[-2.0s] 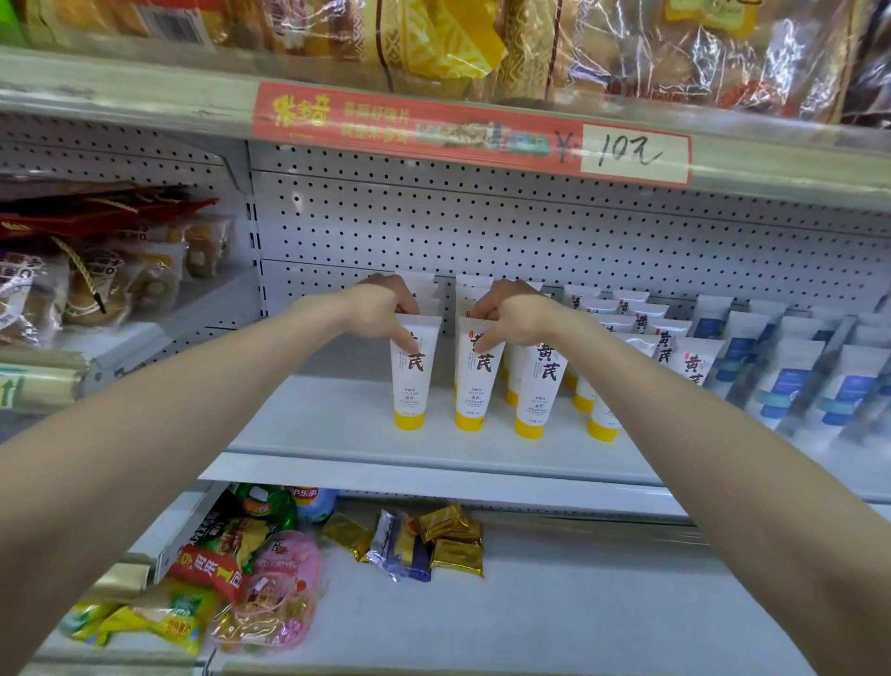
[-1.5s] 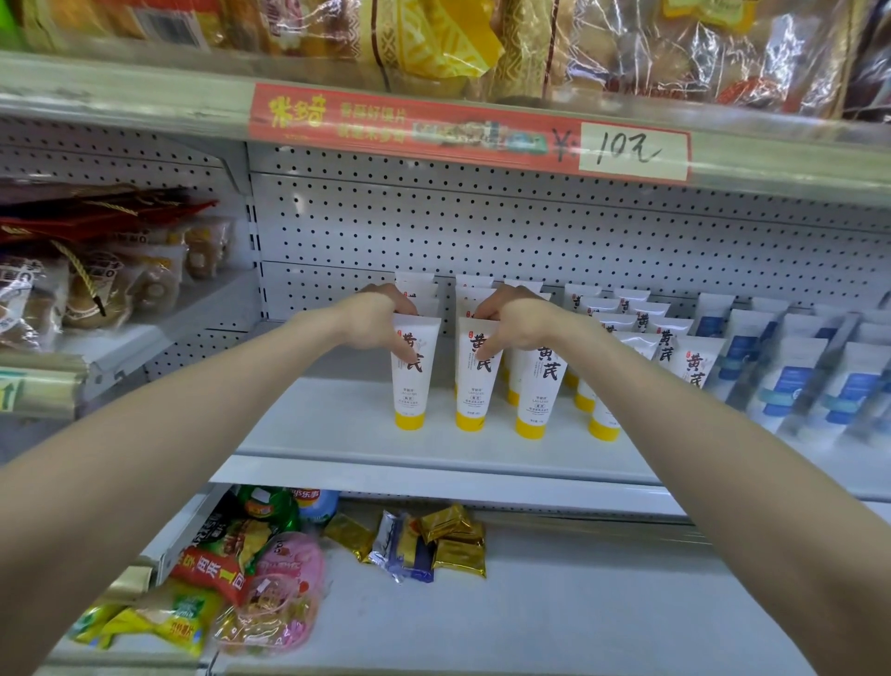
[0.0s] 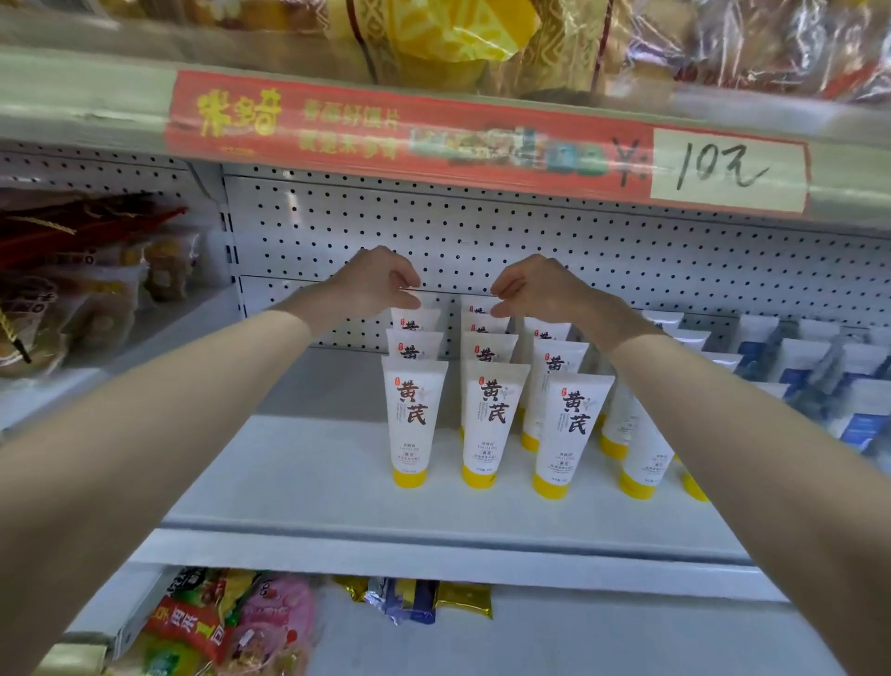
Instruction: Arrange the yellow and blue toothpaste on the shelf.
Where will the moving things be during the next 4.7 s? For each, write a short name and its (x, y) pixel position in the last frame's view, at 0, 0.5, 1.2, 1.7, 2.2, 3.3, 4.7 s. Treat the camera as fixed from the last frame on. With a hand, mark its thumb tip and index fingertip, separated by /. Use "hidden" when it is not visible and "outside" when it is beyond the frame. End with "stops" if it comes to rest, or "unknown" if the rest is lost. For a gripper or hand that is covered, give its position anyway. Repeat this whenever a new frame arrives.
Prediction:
left hand: (419, 302)/(417, 287) (417, 304)/(417, 291) (425, 305)/(424, 298) (421, 303)/(422, 293) (421, 303)/(422, 295) (417, 329)/(416, 322) (422, 344)/(424, 334)
right hand: (491, 311)/(490, 292) (480, 306)/(478, 288) (488, 311)/(480, 298) (487, 311)/(478, 296) (486, 310)/(478, 295) (477, 335)/(473, 321) (476, 352)/(473, 339)

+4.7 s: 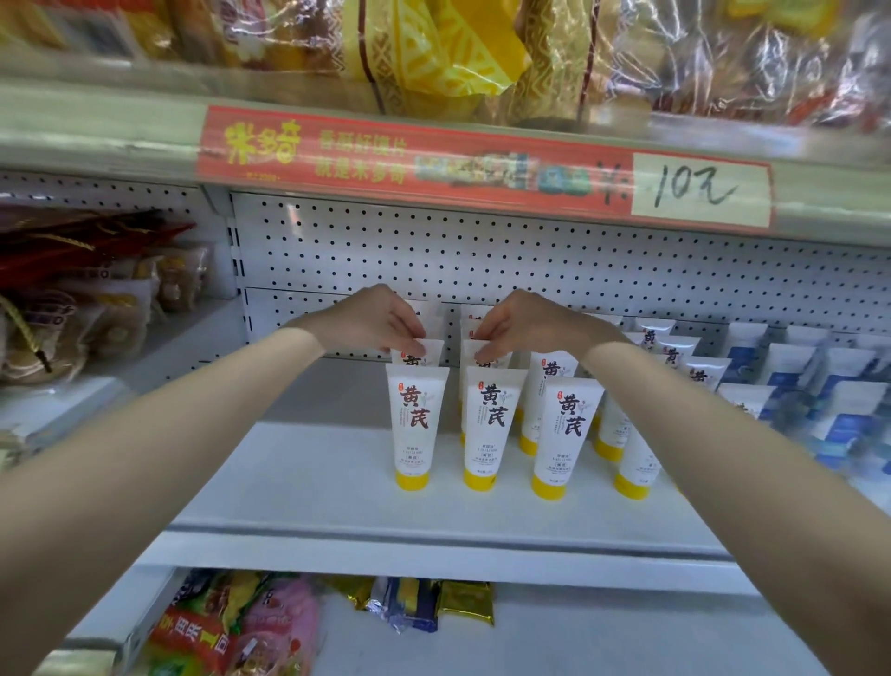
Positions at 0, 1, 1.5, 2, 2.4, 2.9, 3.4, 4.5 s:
white tube with yellow cap: (415, 426) (415, 426) (415, 428) (411, 426) (408, 427) (408, 431) (408, 433) (507, 452)
white tube with yellow cap: (487, 428) (487, 428) (487, 427) (483, 424) (483, 424) (483, 426) (483, 426) (469, 430)
white tube with yellow cap: (640, 457) (640, 457) (640, 457) (640, 457) (640, 457) (640, 457) (640, 457) (646, 436)
left hand: (424, 351)/(425, 341) (425, 344)/(425, 331) (427, 397)/(423, 379) (419, 395)/(413, 383) (417, 397)/(411, 385) (420, 394)/(412, 383) (418, 395)/(410, 382) (604, 407)/(590, 375)
right hand: (475, 358)/(472, 346) (481, 347)/(477, 328) (485, 402)/(479, 365) (484, 399)/(483, 358) (482, 398)/(481, 358) (483, 399)/(480, 361) (483, 399)/(478, 361) (679, 413)/(653, 373)

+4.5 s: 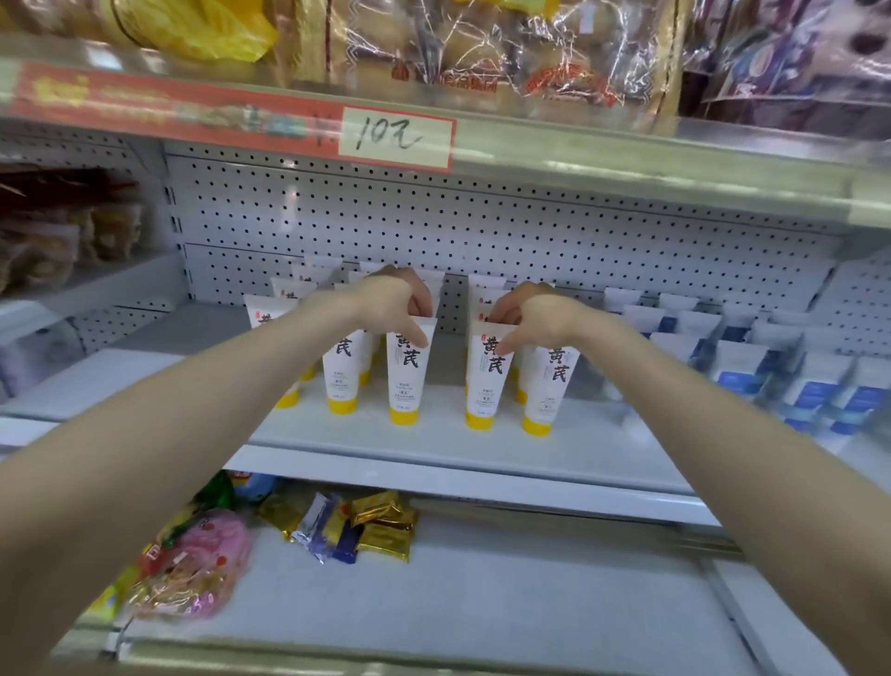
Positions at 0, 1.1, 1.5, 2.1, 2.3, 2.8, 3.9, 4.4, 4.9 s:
left hand: (428, 340)/(428, 316) (424, 339)/(420, 325) (435, 316)/(434, 299) (427, 286)/(430, 270) (430, 294)/(434, 279) (431, 292)/(434, 282) (481, 283)/(481, 273) (512, 341)/(509, 311) (503, 343)/(502, 334)
right hand: (494, 349)/(488, 318) (494, 346)/(485, 323) (489, 316)/(492, 303) (484, 293)/(483, 277) (483, 303)/(480, 290) (483, 304)/(478, 291) (534, 284)/(536, 274) (557, 348)/(555, 324) (558, 357)/(551, 336)

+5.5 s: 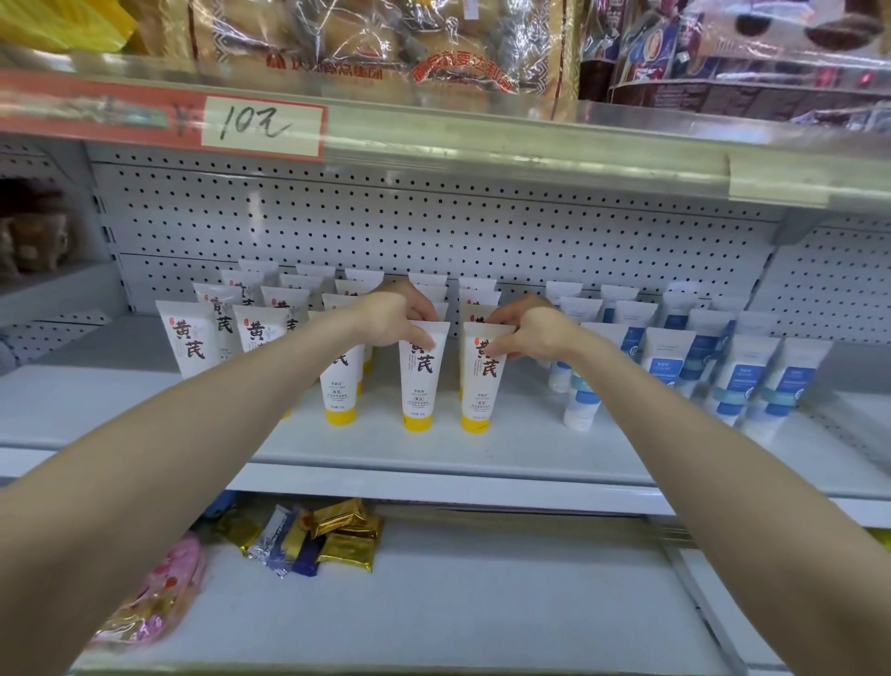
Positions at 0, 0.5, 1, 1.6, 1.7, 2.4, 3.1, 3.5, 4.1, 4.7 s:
white tube with yellow cap: (420, 375) (422, 376) (425, 345) stops
white tube with blue label: (664, 361) (664, 361) (664, 361) (664, 361) (664, 361) (670, 384) (652, 384) stops
white tube with blue label: hidden hidden hidden hidden hidden hidden (610, 313) (610, 313) (610, 313) (587, 315)
left hand: (433, 343)/(434, 335) (435, 342)/(436, 331) (444, 329)/(440, 295) (612, 357)/(603, 315) (627, 348)/(612, 303) (611, 339)/(601, 322) (605, 346)/(593, 331) (605, 344)/(595, 334) (601, 297)/(592, 282) (582, 310)/(580, 304)
right hand: (489, 350)/(484, 327) (489, 351)/(483, 331) (516, 332)/(516, 301) (682, 360)/(679, 330) (695, 355)/(689, 324) (673, 347)/(659, 322) (656, 354)/(647, 338) (658, 350)/(644, 332) (650, 301)/(642, 282) (637, 314)/(624, 306)

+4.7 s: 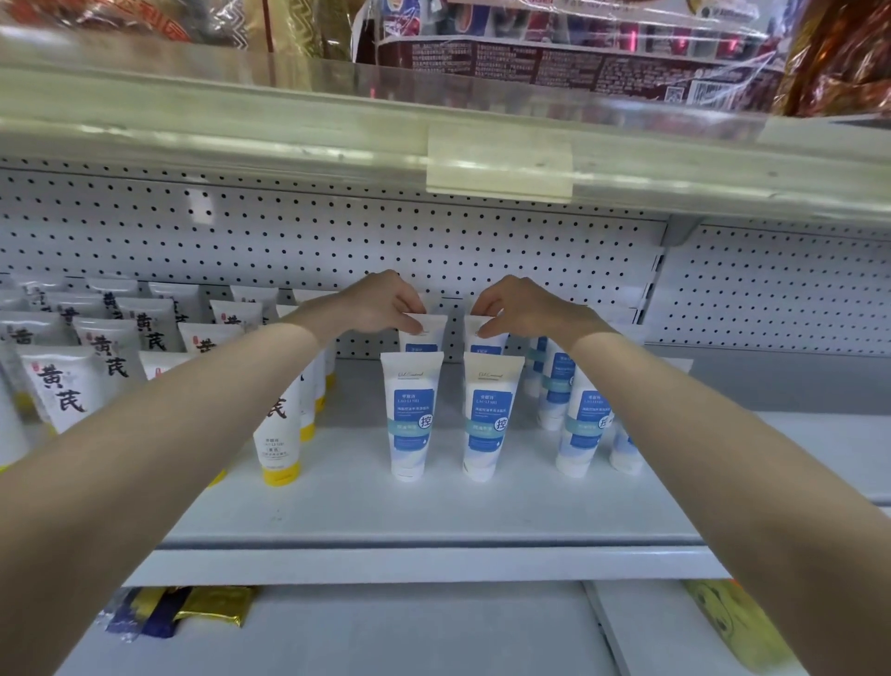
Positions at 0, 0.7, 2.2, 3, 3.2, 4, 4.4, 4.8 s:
left hand: (419, 328)/(423, 320) (416, 332)/(419, 324) (410, 337)/(417, 331) (425, 293)/(427, 274) (429, 303)/(428, 283) (418, 304)/(425, 297) stops
right hand: (484, 332)/(473, 322) (483, 337)/(471, 328) (474, 322)/(471, 321) (477, 300)/(476, 277) (475, 306)/(474, 281) (475, 308)/(465, 303) (476, 314)/(465, 307) (479, 315)/(467, 308)

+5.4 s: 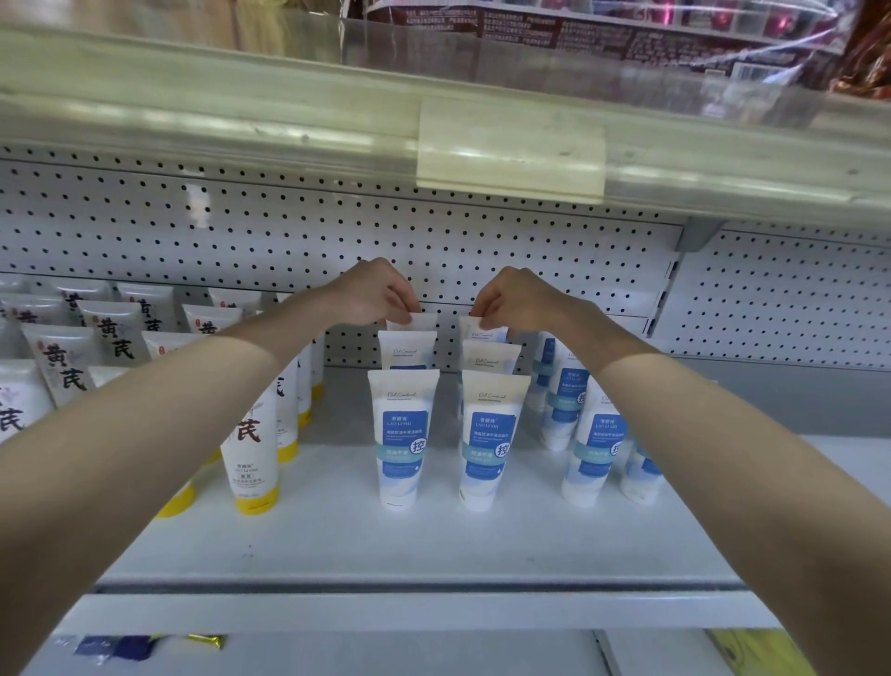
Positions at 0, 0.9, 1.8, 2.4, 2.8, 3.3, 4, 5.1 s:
white tube with blue label: (643, 466) (643, 466) (693, 456) (681, 451) (679, 454) (673, 452) (664, 449) (664, 449)
left hand: (410, 318)/(419, 309) (460, 305)/(464, 289) (621, 400)/(610, 373) (606, 401)/(602, 388) (605, 401)/(602, 391) (604, 402)/(601, 390) (612, 341)/(600, 320) (588, 359)/(592, 355)
right hand: (484, 323)/(470, 314) (535, 308)/(532, 296) (676, 406)/(659, 379) (681, 409)/(663, 394) (685, 412)/(665, 396) (686, 415)/(667, 398) (665, 344)/(653, 324) (644, 366)/(634, 358)

